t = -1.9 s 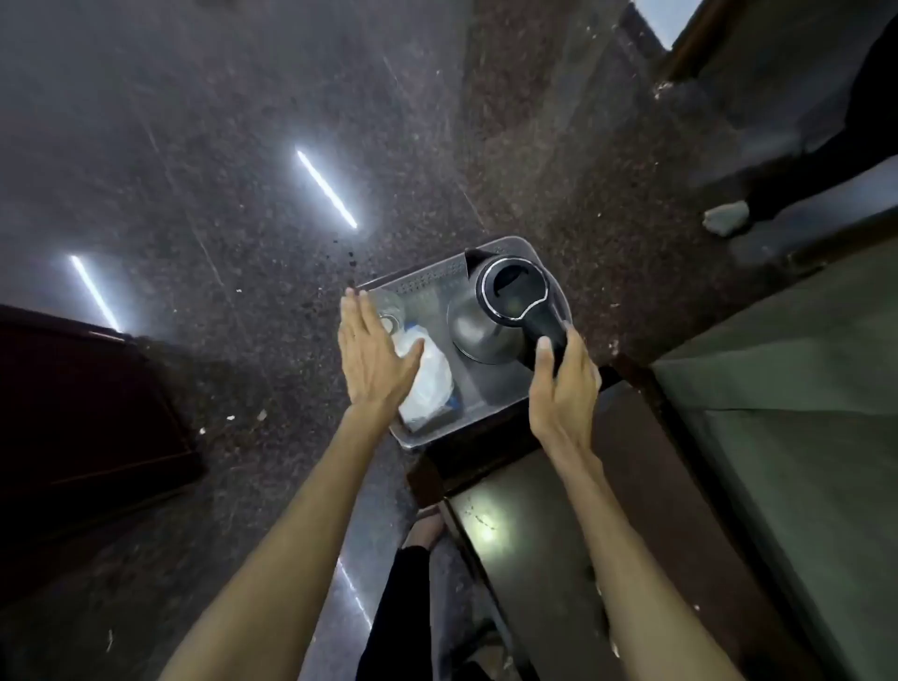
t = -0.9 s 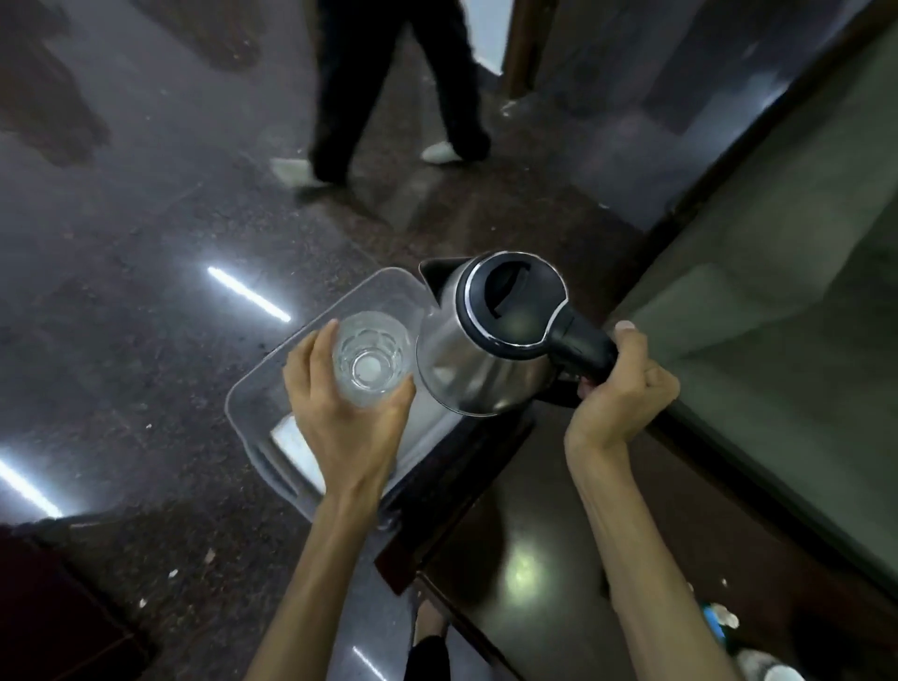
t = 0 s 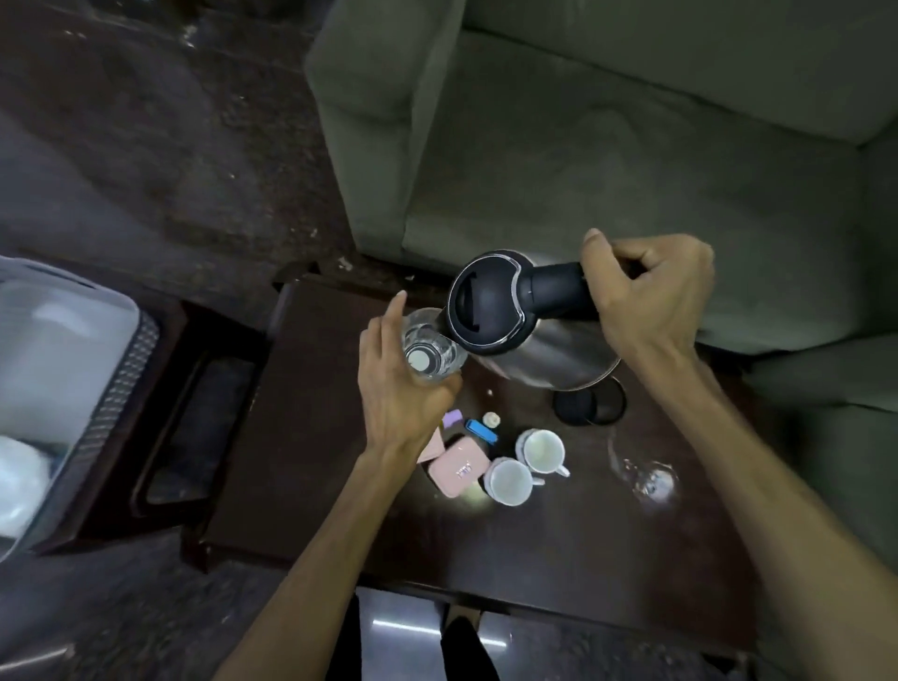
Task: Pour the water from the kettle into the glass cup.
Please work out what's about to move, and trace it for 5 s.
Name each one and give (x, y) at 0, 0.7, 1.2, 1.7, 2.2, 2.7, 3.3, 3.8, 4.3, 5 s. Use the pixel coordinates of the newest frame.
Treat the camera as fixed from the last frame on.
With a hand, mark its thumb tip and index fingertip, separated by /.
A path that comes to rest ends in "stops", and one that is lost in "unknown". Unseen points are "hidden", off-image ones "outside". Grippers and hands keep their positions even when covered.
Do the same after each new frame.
steel electric kettle: (530, 320) (599, 357) (614, 354) (617, 359) (623, 363) (629, 366) (625, 366) (629, 368) (640, 362) (579, 349)
clear drinking glass: (431, 345) (509, 378) (518, 378) (517, 380) (516, 382) (515, 384) (516, 384) (521, 375) (523, 348) (501, 364)
left hand: (455, 370)/(401, 297) (528, 402)/(491, 333) (539, 404)/(500, 336) (538, 406)/(499, 340) (537, 409)/(501, 342) (537, 412)/(501, 346) (538, 411)/(502, 347) (546, 405)/(509, 337) (548, 374)/(512, 309) (532, 386)/(496, 336)
right hand: (592, 227)/(638, 293) (617, 277)/(650, 314) (624, 280)/(659, 305) (630, 286)/(660, 319) (638, 290)/(666, 320) (645, 292)/(665, 317) (638, 296)/(670, 325) (675, 297)/(716, 344) (796, 326)/(773, 381) (706, 333)/(704, 382)

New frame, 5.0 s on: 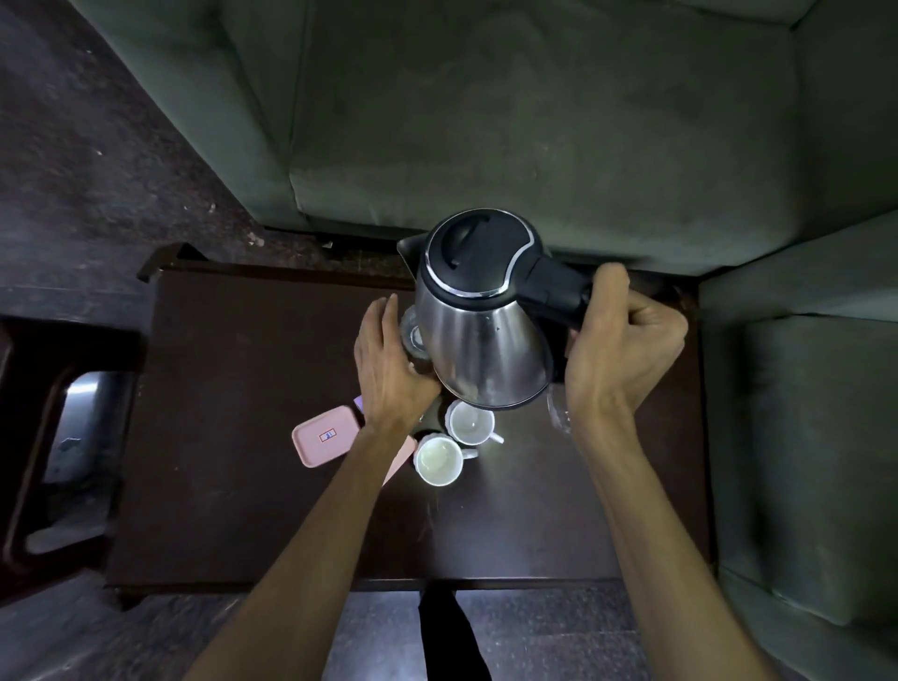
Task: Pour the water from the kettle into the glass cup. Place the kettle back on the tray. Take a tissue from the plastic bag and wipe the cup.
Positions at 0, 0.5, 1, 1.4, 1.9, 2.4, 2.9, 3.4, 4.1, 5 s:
steel electric kettle: (481, 309) (292, 318) outside outside outside stops
zip bag of tissues: hidden outside outside outside outside outside outside (255, 430) (297, 429) (300, 433)
left hand: (442, 357)/(396, 304) (153, 364)/(170, 342) outside outside outside outside outside (282, 489)/(253, 464) (307, 457)/(301, 461) (298, 462)/(293, 463)
right hand: (601, 275)/(604, 336) (293, 269)/(312, 329) outside outside outside outside outside (274, 465)/(263, 479) (333, 454)/(311, 463) (328, 446)/(333, 449)

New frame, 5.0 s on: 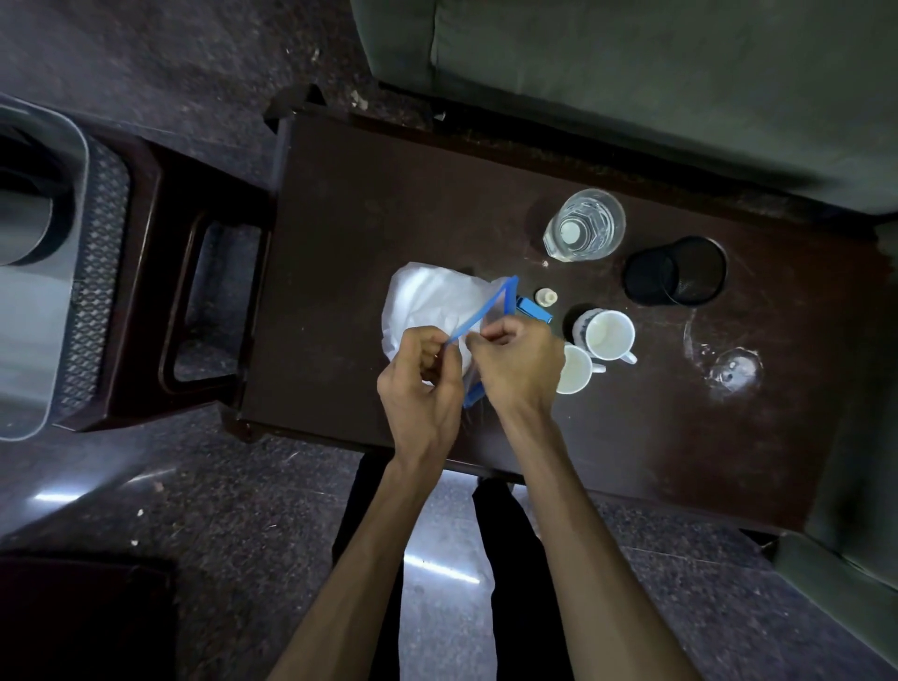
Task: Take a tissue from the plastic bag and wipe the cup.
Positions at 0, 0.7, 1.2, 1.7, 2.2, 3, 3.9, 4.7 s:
zip bag of tissues: (443, 315) (439, 317) (427, 328) (426, 328) (415, 331) (407, 334) (417, 318) (414, 333)
white tissue: hidden hidden hidden hidden hidden (475, 354) (522, 343) (682, 270)
left hand: (447, 343)/(443, 343) (448, 343)/(446, 344) (445, 349)/(443, 351) (435, 357)/(435, 358) (426, 358)/(428, 356) (422, 354)/(422, 352) (470, 333)/(449, 325) (683, 324)/(690, 298)
right hand: (469, 333)/(474, 337) (465, 339)/(488, 336) (474, 339)/(492, 333) (455, 346)/(466, 361) (446, 346)/(456, 341) (470, 348)/(460, 335) (537, 341)/(524, 318) (731, 273)/(713, 246)

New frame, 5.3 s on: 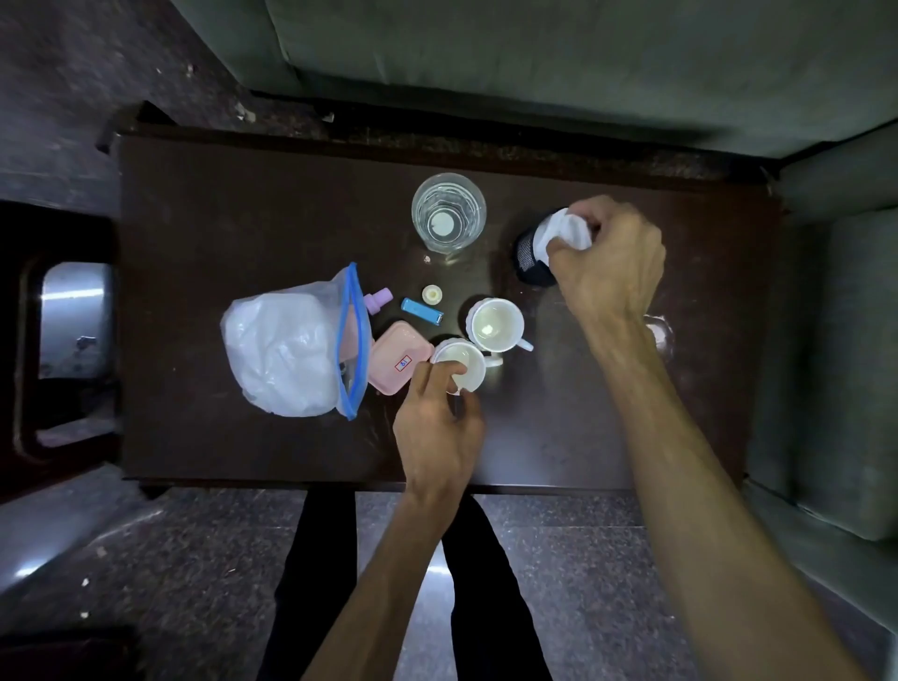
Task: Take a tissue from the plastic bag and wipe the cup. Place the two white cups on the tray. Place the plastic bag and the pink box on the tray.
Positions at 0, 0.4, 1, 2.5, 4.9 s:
zip bag of tissues: (295, 347) (295, 347) (295, 347) (295, 347) outside
white cup: (457, 365) (457, 366) (447, 351) outside outside
white cup: (495, 324) (496, 323) (493, 296) outside outside
left hand: (463, 395)/(463, 374) (465, 404)/(463, 392) (451, 398)/(449, 395) outside outside
right hand: (566, 233)/(572, 208) (513, 367)/(497, 339) (502, 331)/(493, 321) outside outside

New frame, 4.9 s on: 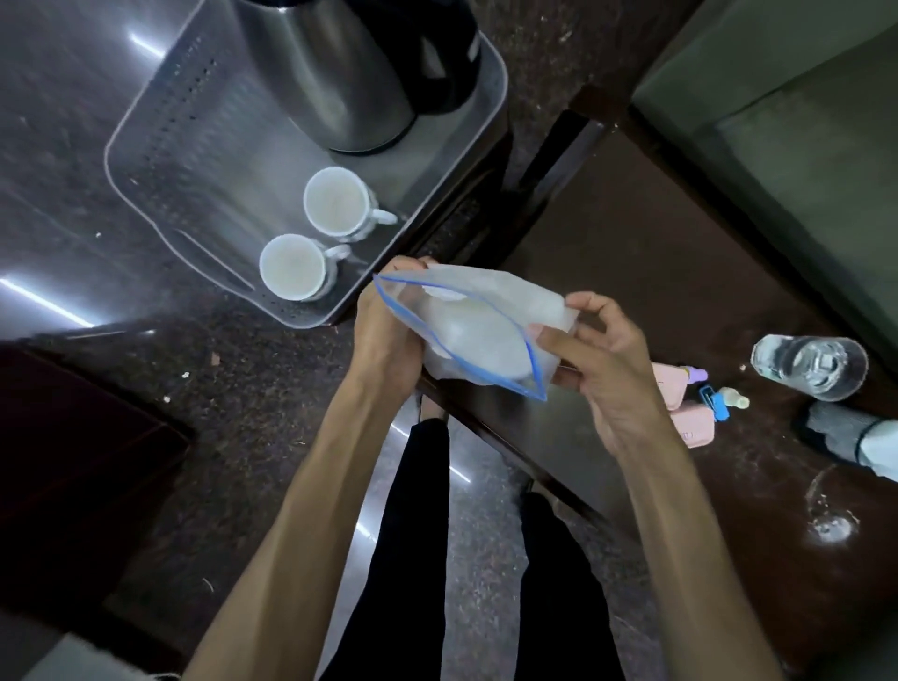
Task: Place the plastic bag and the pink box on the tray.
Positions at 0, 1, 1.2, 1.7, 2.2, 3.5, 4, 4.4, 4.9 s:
zip bag of tissues: (474, 326) (202, 142) (155, 157) (216, 178) (240, 184) (223, 169) stops
small pink box: (669, 385) (669, 385) (669, 385) (669, 385) (669, 385) (669, 385) (658, 385) (623, 392) (605, 360)
small pink box: (693, 424) (693, 424) (693, 424) (693, 424) (693, 424) (693, 424) (686, 431) (647, 434) (642, 405)
left hand: (409, 287)/(425, 288) (104, 170)/(74, 137) (96, 164)/(66, 123) (253, 231)/(205, 166) (259, 235)/(204, 182) (623, 366)/(630, 340) (668, 431)/(671, 377) (627, 432)/(632, 375) (616, 399)/(608, 349)
right hand: (531, 330)/(559, 303) (242, 154)/(226, 148) (225, 185)/(213, 198) (252, 215)/(259, 220) (264, 223)/(288, 236) (643, 373)/(637, 344) (677, 450)/(725, 426) (631, 459)/(688, 420) (620, 432)/(685, 392)

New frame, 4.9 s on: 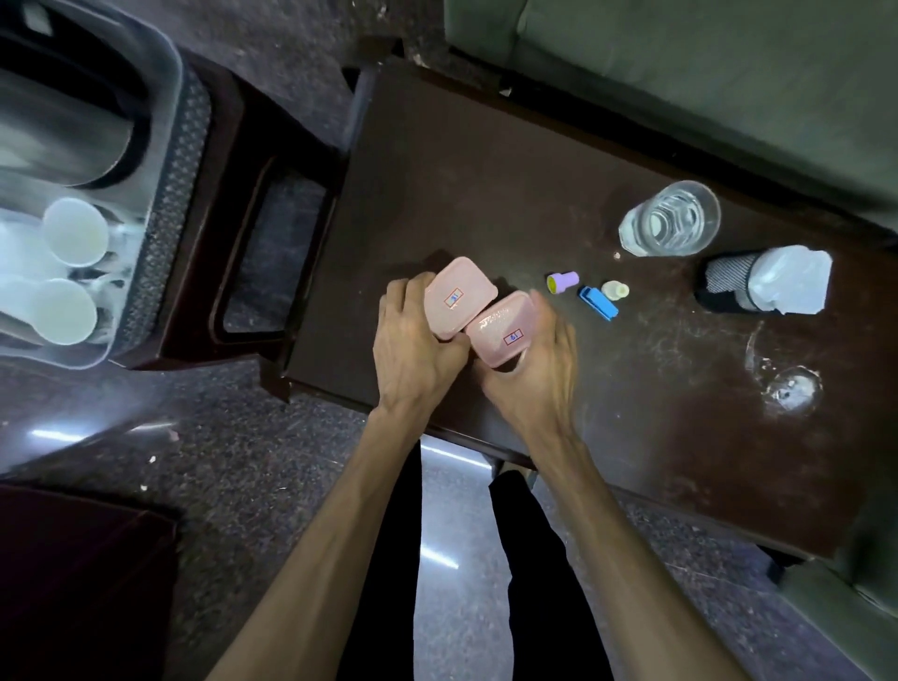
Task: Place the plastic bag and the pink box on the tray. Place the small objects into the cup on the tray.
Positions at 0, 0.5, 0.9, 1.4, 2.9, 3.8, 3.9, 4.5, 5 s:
small pink box: (456, 296) (208, 244) outside outside hidden hidden hidden outside outside
small pink box: (504, 329) (265, 260) outside outside hidden hidden hidden outside outside
small purple bottle: (563, 281) (563, 281) (563, 281) (563, 281) (563, 281) (557, 261) (534, 247) (94, 219) outside
small cream bottle: (615, 291) (615, 291) (615, 291) (615, 291) (615, 291) (602, 266) (571, 255) (157, 216) outside
left hand: (458, 331)/(432, 282) (212, 290)/(144, 233) outside outside (563, 341)/(561, 305) (567, 261)/(563, 255) (544, 247)/(538, 246) (89, 225)/(67, 224) outside
right hand: (480, 363)/(532, 298) (254, 309)/(282, 208) outside outside (601, 334)/(613, 305) (608, 269)/(619, 256) (574, 255)/(583, 245) (135, 216)/(145, 197) outside

